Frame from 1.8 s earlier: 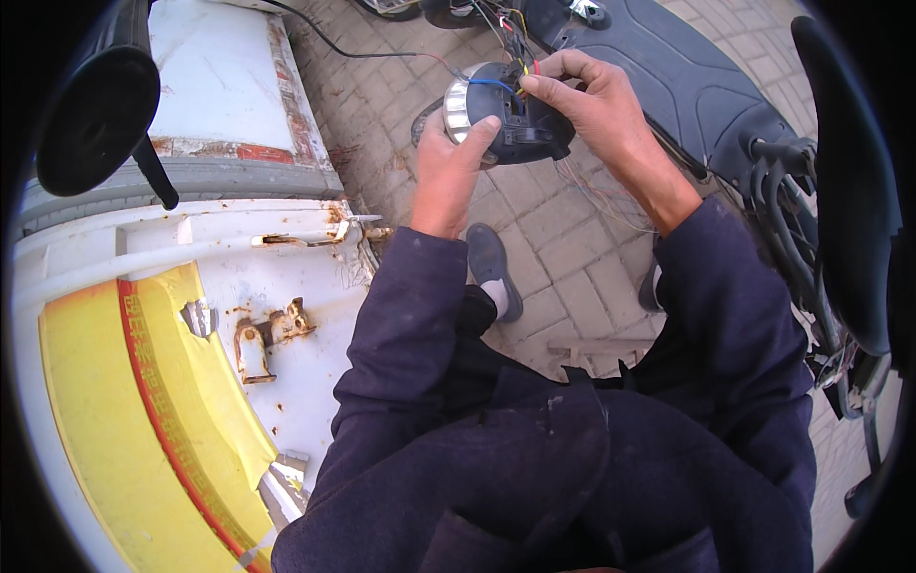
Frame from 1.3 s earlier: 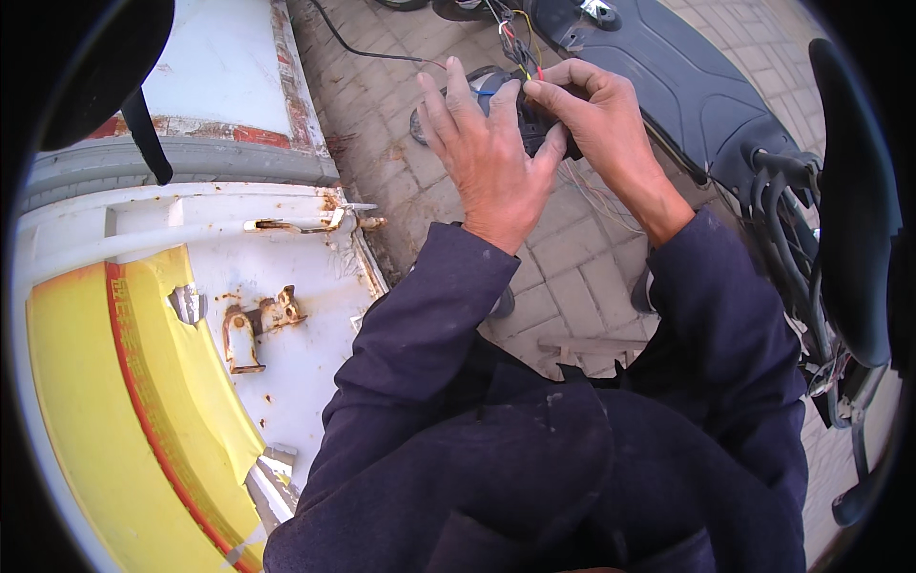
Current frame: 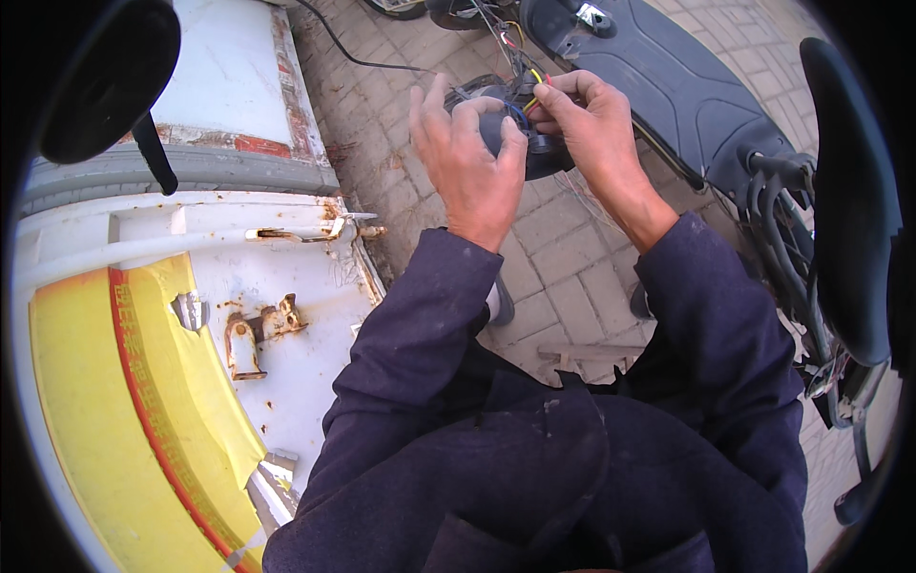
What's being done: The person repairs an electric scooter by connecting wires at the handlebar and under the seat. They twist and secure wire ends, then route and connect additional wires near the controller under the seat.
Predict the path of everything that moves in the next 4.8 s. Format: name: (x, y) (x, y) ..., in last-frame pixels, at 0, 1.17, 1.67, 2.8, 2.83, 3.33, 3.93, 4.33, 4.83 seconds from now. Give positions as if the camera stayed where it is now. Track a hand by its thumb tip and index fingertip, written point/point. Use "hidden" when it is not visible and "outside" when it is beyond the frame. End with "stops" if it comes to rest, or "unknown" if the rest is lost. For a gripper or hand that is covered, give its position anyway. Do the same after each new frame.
round black and chrome headlight: (507, 126) (492, 94) (486, 92) (468, 85) (467, 86) (464, 83) (460, 84) (475, 88) (510, 103)
left hand: (511, 130)/(492, 102) (514, 126)/(428, 88) (505, 104)/(430, 86) (507, 122)/(470, 92) (505, 122)/(469, 92) (503, 125)/(462, 92) (501, 125)/(460, 95) (512, 127)/(476, 98) (537, 134)/(508, 107)
right hand: (538, 86)/(537, 94) (529, 65)/(526, 73) (528, 63)/(524, 74) (534, 62)/(527, 69) (533, 63)/(527, 71) (539, 61)/(534, 71) (533, 68)/(529, 77) (538, 69)/(534, 79) (549, 71)/(548, 81)

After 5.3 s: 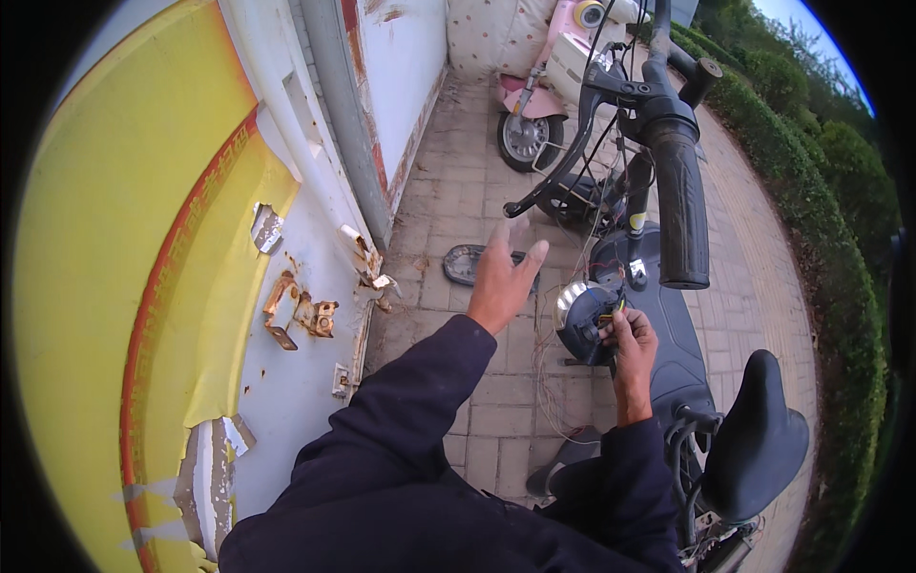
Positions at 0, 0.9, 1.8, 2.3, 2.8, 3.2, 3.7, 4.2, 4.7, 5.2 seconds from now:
round black and chrome headlight: (588, 319) (578, 318) (576, 323) (575, 327) (571, 331) (572, 332) (576, 333) (583, 336) (574, 330) (574, 337)
thin black cable: (597, 189) (592, 135) (583, 151) (551, 227) stops
black scooter handlebar: (658, 86) (658, 86) (658, 86) (658, 86) (676, 78) (706, 92) (655, 105) (660, 55) stops
left hand: (549, 248)/(523, 222) (584, 120)/(583, 120) (576, 148)/(571, 149) (519, 198)/(521, 184) (561, 188)/(524, 164) (585, 230)/(530, 171) (670, 165)/(613, 97) (557, 268)/(540, 262) (568, 282)/(563, 276) (578, 289)/(572, 291)
right hand: (618, 312)/(613, 315) (608, 311)/(605, 315) (607, 312)/(603, 318) (600, 311)/(595, 316) (599, 311)/(594, 317) (598, 311)/(592, 317) (596, 309)/(592, 315) (604, 310)/(598, 313) (602, 311)/(595, 313) (590, 314)/(586, 318)

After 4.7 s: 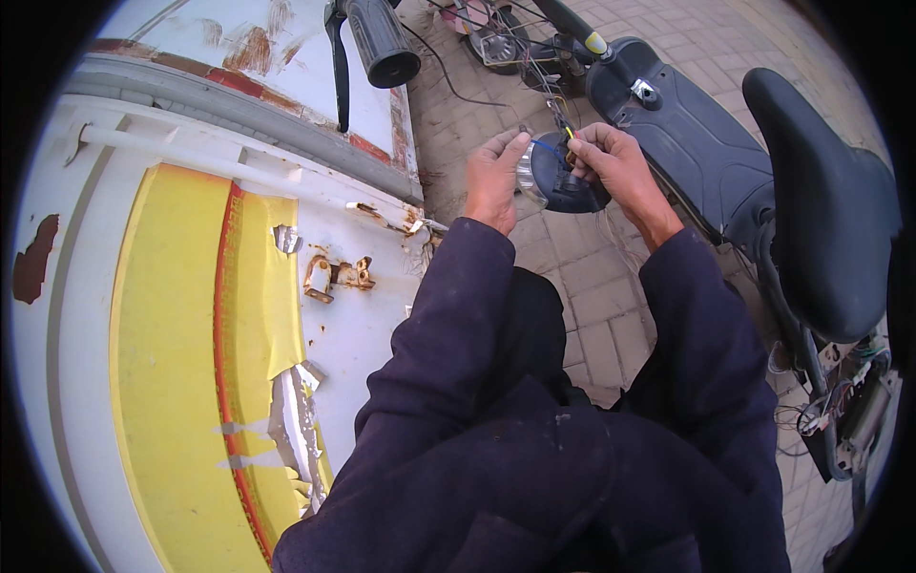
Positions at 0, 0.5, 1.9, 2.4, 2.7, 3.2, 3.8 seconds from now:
round black and chrome headlight: (561, 172) (566, 178) (580, 184) (586, 189) (581, 193) (579, 196) (582, 177)
thin black cable: (455, 92) (455, 92) hidden (413, 19) (436, 33) (489, 89) (480, 53)
left hand: (522, 134)/(525, 132) (531, 134)/(538, 139) outside/(389, 10) (451, 1)/(422, 8) (447, 42)/(442, 35) (504, 170)/(499, 160) (500, 132)/(498, 125)
right hand: (569, 139)/(569, 146) (567, 149)/(569, 156) (585, 150)/(588, 158) (593, 154)/(595, 161) (589, 159)/(590, 167) (583, 169)/(585, 173) (581, 152)/(582, 154)

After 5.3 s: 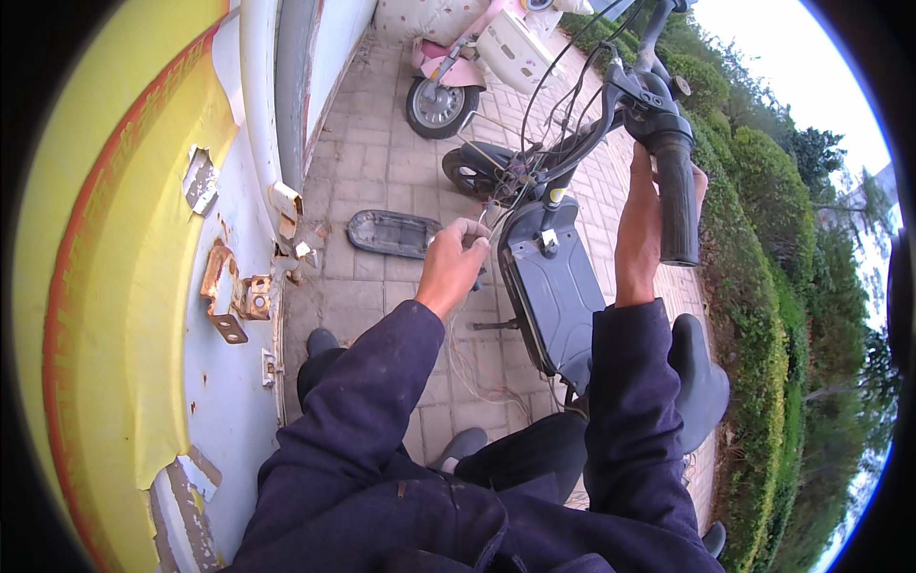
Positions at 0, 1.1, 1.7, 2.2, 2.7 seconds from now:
round black and chrome headlight: hidden (481, 280) (427, 250) (447, 254) (433, 258)
thin black cable: (537, 169) (543, 175) (537, 171) (560, 180) (563, 173)
right hand: (639, 144)/(665, 161) (680, 71)/(667, 58) (713, 73)/(705, 63) (537, 131)/(578, 117) (559, 115)/(551, 139)

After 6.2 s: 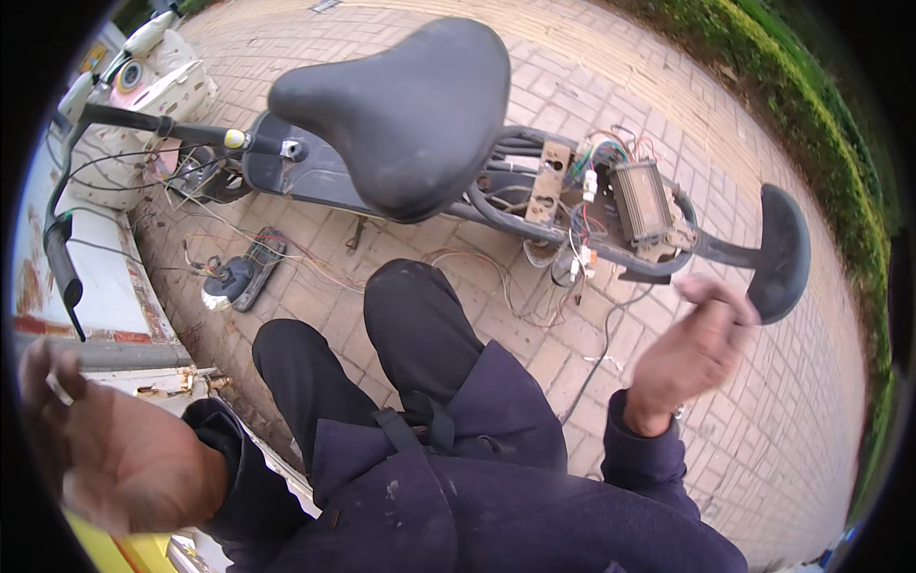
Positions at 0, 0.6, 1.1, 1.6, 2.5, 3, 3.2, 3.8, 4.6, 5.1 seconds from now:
wire bundle with white and orange connectors: (578, 258) (578, 258) (591, 266) (606, 267) (618, 272) (563, 273) (555, 271) (537, 247) (573, 252) (575, 261)
right hand: (712, 325)/(710, 290) (533, 297)/(537, 296) (591, 288)/(589, 283) (570, 319)/(599, 295) (627, 325)/(628, 310) (540, 344)/(547, 331) (529, 371)/(537, 359) (588, 288)/(569, 279) (586, 281)/(584, 269) (723, 348)/(719, 331)

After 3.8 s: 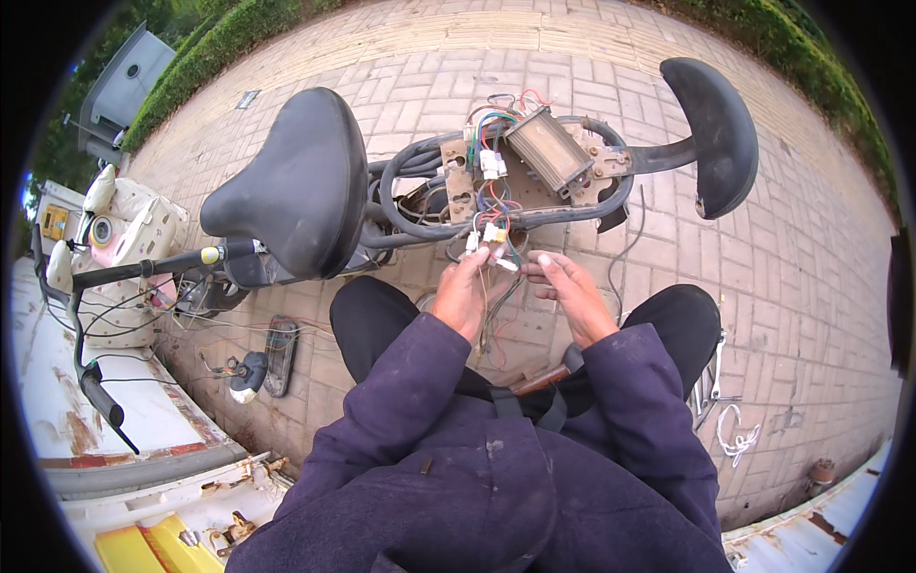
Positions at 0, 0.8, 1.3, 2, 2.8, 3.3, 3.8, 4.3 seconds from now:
wire bundle with white and orange connectors: (492, 241) (526, 230) (510, 240) stops
left hand: (481, 246)/(497, 237) (509, 232)/(512, 225) (397, 248)/(404, 236) (471, 177)/(451, 159) (465, 164)/(456, 156) (473, 164)/(465, 162) (460, 168)/(463, 168) (461, 178)/(461, 176)
right hand: (543, 259)/(529, 258) (550, 251)/(547, 240) (710, 257)/(701, 241) (619, 312)/(614, 316) (630, 280)/(627, 285) (712, 322)/(709, 321) (589, 226)/(600, 191) (546, 172)/(558, 111)

